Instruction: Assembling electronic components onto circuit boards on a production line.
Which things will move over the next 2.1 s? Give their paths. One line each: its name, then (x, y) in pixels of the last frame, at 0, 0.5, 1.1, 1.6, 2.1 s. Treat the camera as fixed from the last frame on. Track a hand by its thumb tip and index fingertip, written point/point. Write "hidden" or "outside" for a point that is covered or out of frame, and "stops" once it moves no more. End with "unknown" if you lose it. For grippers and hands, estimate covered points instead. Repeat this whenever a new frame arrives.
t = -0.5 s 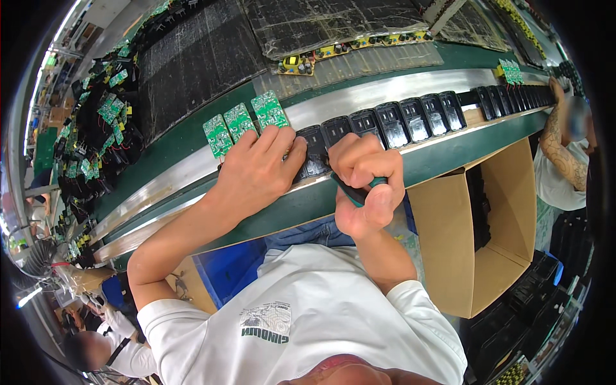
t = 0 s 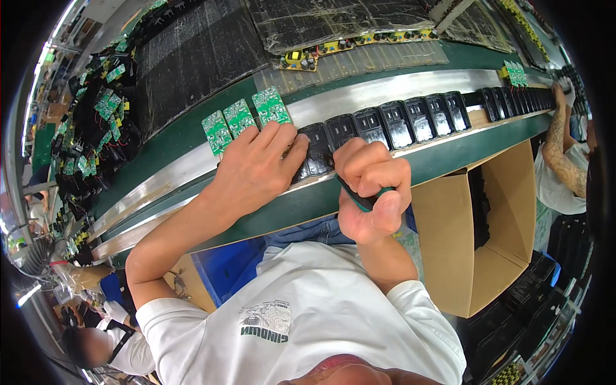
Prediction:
green and black handled pliers: (358, 197) (347, 167) (357, 181) (362, 194) (364, 196)
left hand: (294, 154)/(300, 141) (295, 152)/(297, 143) (297, 153)/(297, 146) (304, 142)/(297, 146) (304, 137)/(297, 137)
right hand: (383, 196)/(361, 191) (374, 143)/(356, 147) (392, 155)/(369, 151) (400, 195)/(383, 181) (409, 193)/(385, 179)

